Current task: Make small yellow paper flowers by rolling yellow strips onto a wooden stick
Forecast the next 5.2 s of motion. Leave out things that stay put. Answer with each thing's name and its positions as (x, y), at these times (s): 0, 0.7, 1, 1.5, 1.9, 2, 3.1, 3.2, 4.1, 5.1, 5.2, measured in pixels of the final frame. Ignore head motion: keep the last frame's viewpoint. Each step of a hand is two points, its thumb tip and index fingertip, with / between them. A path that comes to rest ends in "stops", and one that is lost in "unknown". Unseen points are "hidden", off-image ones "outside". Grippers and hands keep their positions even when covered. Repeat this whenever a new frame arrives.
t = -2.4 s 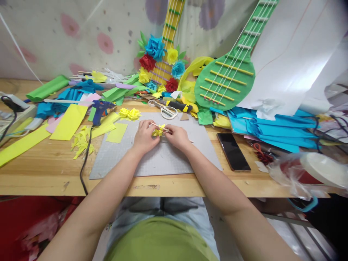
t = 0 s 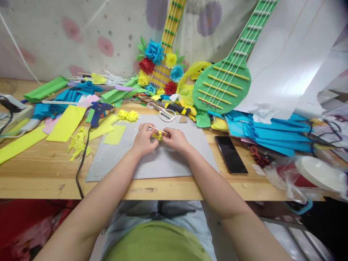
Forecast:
left hand: (156, 139)/(159, 134) (157, 137)/(160, 136) (157, 138)/(159, 136) (157, 138)/(159, 136) (157, 136)/(158, 136) (157, 136)/(158, 136) (158, 135)/(156, 132) (158, 135)/(156, 134) (156, 135)/(156, 134) (158, 131)/(156, 129) (159, 131)/(156, 129)
right hand: (163, 138)/(162, 138) (163, 138)/(163, 139) (163, 138)/(164, 139) (164, 138)/(164, 140) (163, 136)/(163, 138) (163, 136)/(164, 139) (162, 134)/(162, 135) (161, 133)/(163, 135) (163, 131)/(165, 135) (163, 133)/(161, 130) (166, 131)/(164, 127)

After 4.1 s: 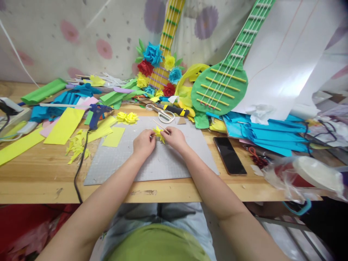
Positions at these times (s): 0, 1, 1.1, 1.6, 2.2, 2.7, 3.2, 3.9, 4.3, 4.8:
small yellow paper flower: (159, 134) (159, 134) (160, 134) (157, 133) (156, 126) (156, 123) (157, 124) (155, 124) stops
thin wooden stick: (166, 133) (165, 132) (167, 132) (171, 133) (172, 130) (164, 139) (163, 135) (164, 137) stops
left hand: (155, 137)/(155, 135) (157, 133)/(155, 131) (158, 133)/(155, 130) (153, 130)/(152, 130) (152, 128)/(150, 129) (152, 127)/(148, 127) (152, 127)/(149, 124) (151, 127)/(142, 127) stops
right hand: (162, 132)/(164, 137) (162, 134)/(160, 131) (165, 133)/(163, 129) (158, 137)/(165, 127) (165, 131)/(170, 124) (156, 134)/(157, 136) (159, 132)/(160, 135) (157, 132)/(159, 137) (156, 133)/(157, 137) (154, 134)/(157, 135)

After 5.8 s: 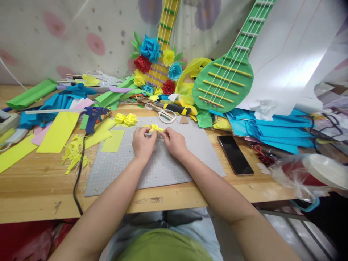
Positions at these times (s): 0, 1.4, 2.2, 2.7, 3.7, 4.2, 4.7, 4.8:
thin wooden stick: (167, 138) (175, 137) (177, 139) (179, 137) (177, 139) stops
left hand: (154, 132)/(151, 130) (156, 134)/(155, 136) stops

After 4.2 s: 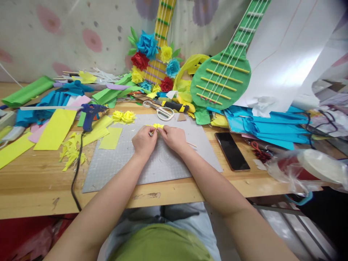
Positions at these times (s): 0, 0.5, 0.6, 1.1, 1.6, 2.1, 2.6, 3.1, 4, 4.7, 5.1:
small yellow paper flower: (158, 127) (158, 127) (158, 127) (155, 127) (156, 127) (157, 133) (159, 131) (158, 134) (158, 137) (157, 134) (159, 134)
left hand: (155, 130)/(154, 131) (155, 131)/(155, 132) (155, 131)/(155, 132) (155, 131)/(155, 130) (155, 130)/(154, 128) (155, 132)/(156, 131) (155, 131)/(156, 132) (156, 133)/(157, 132) (155, 135)/(155, 135) (160, 135)/(155, 133) (157, 133)/(155, 135)

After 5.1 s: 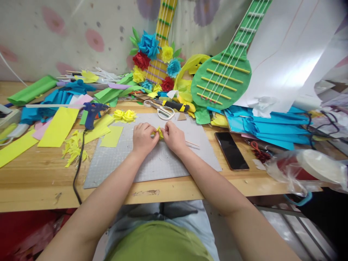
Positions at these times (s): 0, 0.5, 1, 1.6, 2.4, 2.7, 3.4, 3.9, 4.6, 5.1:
small yellow paper flower: (159, 133) (157, 131) (156, 129) (156, 129) (157, 129) (157, 125) (150, 121) (151, 123) (148, 122) (156, 128)
thin wooden stick: (179, 138) (177, 139) (178, 138) (176, 138) (178, 137) (176, 135) (166, 131) (167, 132) (175, 131) (175, 131)
left hand: (157, 132)/(155, 134) (155, 130)/(154, 132) (157, 132)/(152, 136) (158, 131)/(154, 136) (156, 131)/(155, 131) (155, 129)/(156, 129) (145, 123)/(144, 125) (149, 126)/(146, 128) (145, 126)/(142, 128) (145, 130)/(143, 123)
right hand: (162, 129)/(164, 130) (160, 129)/(164, 130) (160, 130)/(162, 131) (161, 129)/(164, 130) (159, 129)/(161, 130) (158, 128)/(162, 130) (158, 129)/(159, 127) (160, 130)/(161, 129) (173, 130)/(172, 130) (165, 128)/(169, 130)

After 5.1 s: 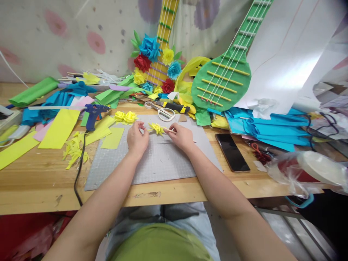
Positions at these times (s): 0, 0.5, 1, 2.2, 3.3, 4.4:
thin wooden stick: (176, 133) (168, 122) hidden hidden hidden hidden
left hand: (146, 131)/(144, 124) (159, 132)/(152, 128) (159, 132)/(152, 128) (157, 134)/(156, 128) (162, 132)/(155, 130) (156, 132)/(158, 131)
right hand: (166, 130)/(170, 131) (170, 124)/(171, 129) (164, 132)/(164, 130) (163, 129)/(163, 128) (165, 129)/(164, 128) (164, 133)/(162, 132)

